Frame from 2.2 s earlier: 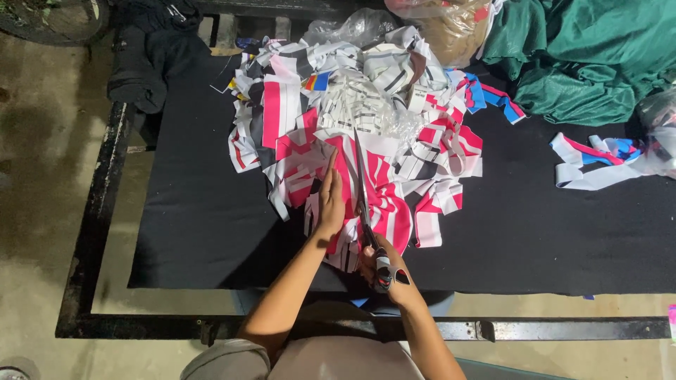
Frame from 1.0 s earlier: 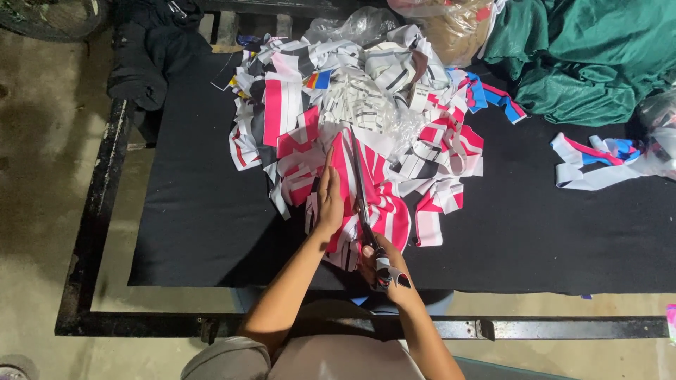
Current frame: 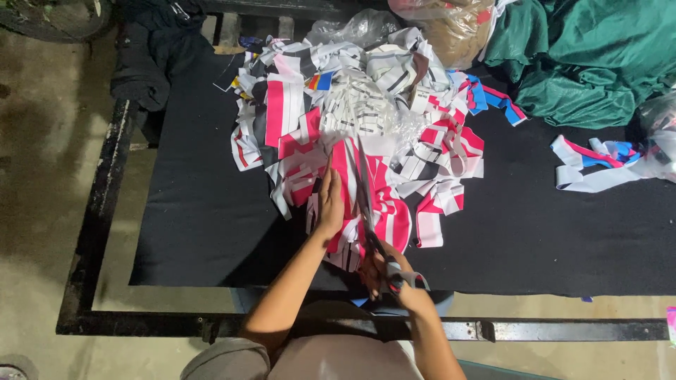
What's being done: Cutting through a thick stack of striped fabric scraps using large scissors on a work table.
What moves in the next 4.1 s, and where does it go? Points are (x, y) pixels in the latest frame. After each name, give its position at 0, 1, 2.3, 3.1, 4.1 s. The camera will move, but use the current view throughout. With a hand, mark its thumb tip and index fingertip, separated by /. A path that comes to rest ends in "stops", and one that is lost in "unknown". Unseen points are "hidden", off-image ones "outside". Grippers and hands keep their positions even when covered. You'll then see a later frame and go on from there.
large tailor's scissors: (370, 224) (491, 228) (490, 226) stops
large pink and white striped fabric piece: (370, 201) (369, 211) (364, 252) (374, 234) (380, 189)
left hand: (334, 174)/(332, 158) (338, 162)/(334, 172) (355, 230)/(347, 229) (340, 206)/(350, 212) (363, 144)/(355, 148)
right hand: (374, 253)/(372, 266) (479, 260)/(484, 265) (387, 243)/(387, 240) (415, 218)/(416, 210) (468, 248)/(486, 245)

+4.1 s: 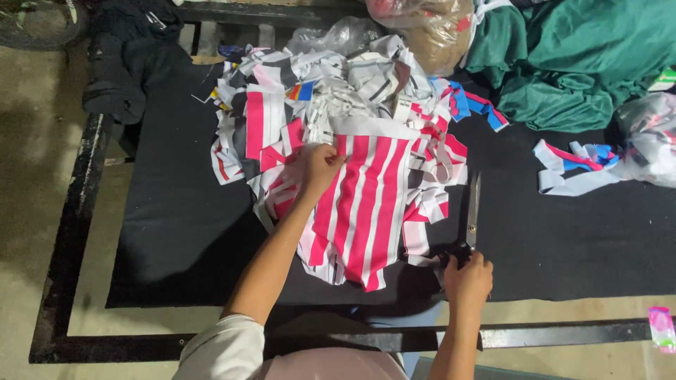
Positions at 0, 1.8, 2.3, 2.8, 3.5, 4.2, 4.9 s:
large tailor's scissors: (471, 234) (374, 265) (368, 263) (366, 247) (362, 239) (361, 235) (359, 235)
large pink and white striped fabric piece: (364, 201) (354, 218) stops
left hand: (346, 155)/(338, 159) (340, 158)/(339, 174) (343, 169)/(340, 185) (342, 183)/(342, 164) (338, 197)/(339, 176) (333, 198)/(336, 179) (331, 202)/(330, 183)
right hand: (454, 258)/(472, 254) (385, 293)/(363, 293) (381, 316)/(359, 288) (370, 299)/(356, 293) (357, 287)/(350, 277) (354, 277)/(347, 266) (353, 277)/(349, 256)

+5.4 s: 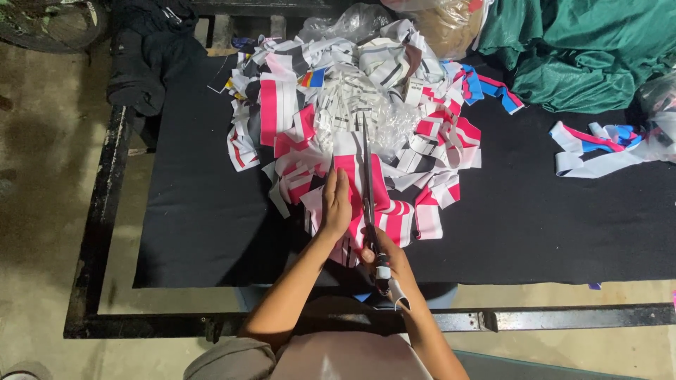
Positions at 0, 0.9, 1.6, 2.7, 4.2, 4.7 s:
large tailor's scissors: (369, 209) (365, 208) (364, 205) (361, 203) (473, 212) (473, 215)
large pink and white striped fabric piece: (361, 201) (359, 203) (358, 202) (359, 201) (371, 212) (374, 223)
left hand: (341, 181)/(341, 164) (339, 185)/(336, 170) (337, 188)/(334, 174) (335, 192)/(331, 175) (358, 177)/(347, 160) (370, 188)/(370, 193)
right hand: (362, 249)/(360, 233) (361, 249)/(357, 236) (358, 244)/(356, 235) (353, 243)/(354, 237) (453, 241)/(479, 229) (400, 204)/(405, 196)

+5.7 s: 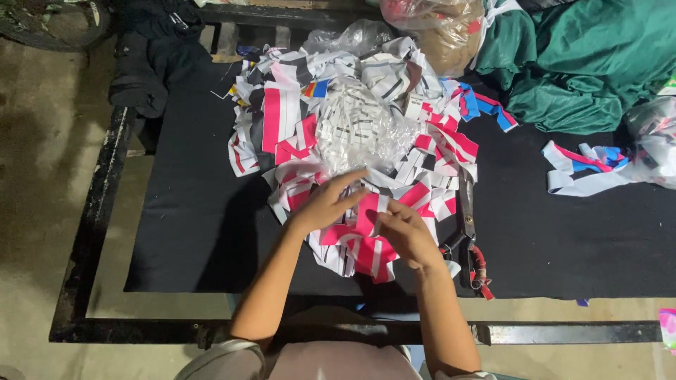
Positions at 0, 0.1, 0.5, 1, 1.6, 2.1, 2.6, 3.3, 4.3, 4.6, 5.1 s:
large pink and white striped fabric piece: (365, 227) (364, 226) (371, 224) (379, 228) (376, 247) (391, 233) (392, 228) (370, 232) (381, 209) (377, 213) (383, 221)
narrow pink and white fabric strip: hidden hidden hidden (400, 195) (422, 199) (548, 45) (441, 126) (438, 133) stops
left hand: (368, 192)/(368, 173) (373, 204)/(378, 186) (380, 194)/(381, 195) (386, 206)/(383, 202) (393, 229)/(387, 223) (383, 249)/(384, 214) (371, 244)/(383, 218) (360, 212)/(364, 204) (365, 206)/(343, 194) (354, 207)/(341, 189) (385, 219)/(388, 201)
right hand: (379, 215)/(370, 201) (378, 215)/(372, 207) (381, 202)/(399, 178) (410, 180)/(408, 194) (459, 160)/(447, 176) outside/(596, 29) (460, 98)/(463, 91) (446, 184)/(445, 167) (405, 194)/(403, 180) (444, 187)/(435, 176) (432, 175)/(403, 167)

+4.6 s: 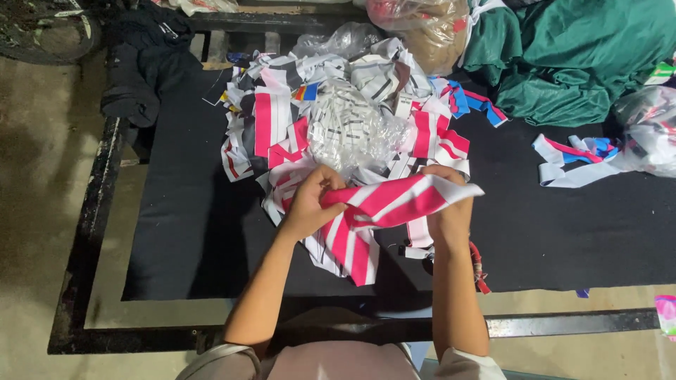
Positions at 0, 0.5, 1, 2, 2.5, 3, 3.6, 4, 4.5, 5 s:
large pink and white striped fabric piece: (370, 211) (376, 220) (367, 212) (349, 181) (351, 191) (354, 190) (355, 212) stops
left hand: (346, 207)/(333, 188) (378, 217)/(380, 199) (358, 203)/(349, 168) (331, 117)/(307, 89) (329, 218)/(323, 212) (347, 206)/(347, 188) (354, 242)/(347, 199) (338, 244)/(320, 211) (342, 245)/(322, 217) (342, 252)/(321, 223)
right hand: (434, 182)/(425, 173) (420, 170)/(393, 165) (415, 191)/(413, 189) (393, 123)/(416, 107) (373, 238)/(385, 241) (355, 239)/(356, 237) (383, 231)/(380, 222) (371, 263)/(364, 258) (369, 255)/(363, 241) (368, 254)/(368, 240)

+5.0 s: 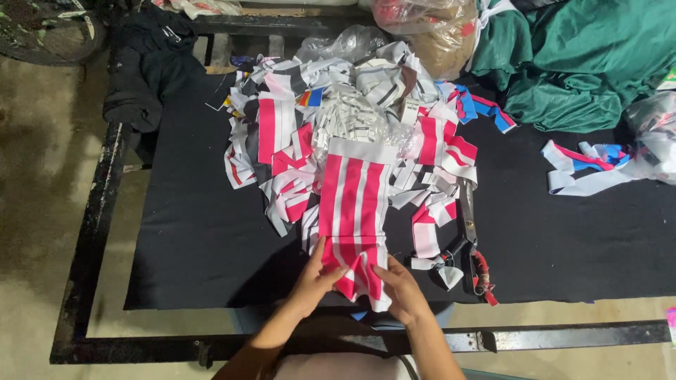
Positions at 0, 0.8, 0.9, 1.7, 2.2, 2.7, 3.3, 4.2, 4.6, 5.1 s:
large tailor's scissors: (470, 234) (470, 234) (470, 234) (470, 234) (470, 234) (468, 231) (466, 231) (459, 250) (450, 274) (421, 290)
large pink and white striped fabric piece: (355, 222) (395, 76) (369, 114) (341, 139) (337, 157) (336, 159) (329, 145) (330, 152) (331, 147) (325, 146)
left hand: (346, 265)/(324, 234) (382, 73)/(370, 17) (367, 121)/(347, 61) (349, 183)/(325, 166) (355, 215)/(343, 201) (351, 217)/(347, 216) (347, 203)/(338, 200) (334, 200)/(338, 202) (349, 228)/(341, 201) (337, 207)/(334, 194)
right hand: (373, 267)/(372, 251) (423, 90)/(436, 62) (399, 116)/(418, 97) (386, 186)/(388, 183) (423, 230)/(437, 216) (451, 240)/(474, 233) (449, 253)/(469, 243) (461, 260)/(453, 259) (487, 298)/(431, 283) (412, 348)/(402, 306)

